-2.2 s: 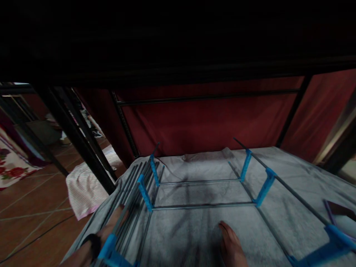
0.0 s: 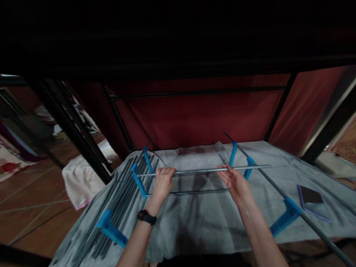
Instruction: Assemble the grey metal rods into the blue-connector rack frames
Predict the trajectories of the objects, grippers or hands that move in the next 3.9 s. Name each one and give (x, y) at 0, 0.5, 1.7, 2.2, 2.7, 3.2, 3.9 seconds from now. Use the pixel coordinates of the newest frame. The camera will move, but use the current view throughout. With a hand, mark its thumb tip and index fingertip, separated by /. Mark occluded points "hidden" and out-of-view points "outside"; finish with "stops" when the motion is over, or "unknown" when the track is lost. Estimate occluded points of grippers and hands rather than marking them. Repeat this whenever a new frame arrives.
grey metal rod: (200, 171) (204, 171) (194, 168) (195, 165) (195, 151) (186, 149) (186, 154)
left hand: (170, 176)/(177, 174) (169, 177)/(177, 173) (185, 173)/(189, 163) (191, 169)/(195, 163) (196, 155)/(197, 150) (188, 151)/(188, 150) (191, 155)/(192, 153)
right hand: (228, 167)/(226, 167) (229, 170)/(226, 168) (224, 167)/(223, 165) (223, 162)/(221, 161) (227, 149)/(223, 148) (242, 131)/(237, 131) (235, 144)/(234, 144)

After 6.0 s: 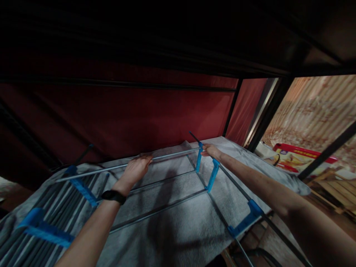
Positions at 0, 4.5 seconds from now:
grey metal rod: (145, 160) (153, 161)
left hand: (150, 162)/(153, 159) (80, 165)/(85, 174)
right hand: (200, 146)/(199, 147) (99, 176)/(107, 172)

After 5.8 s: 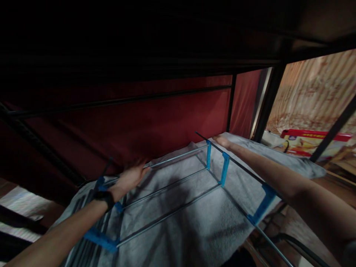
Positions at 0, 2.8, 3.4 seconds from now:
left hand: (147, 169)/(148, 163) (105, 181)/(109, 182) (104, 180)/(108, 182)

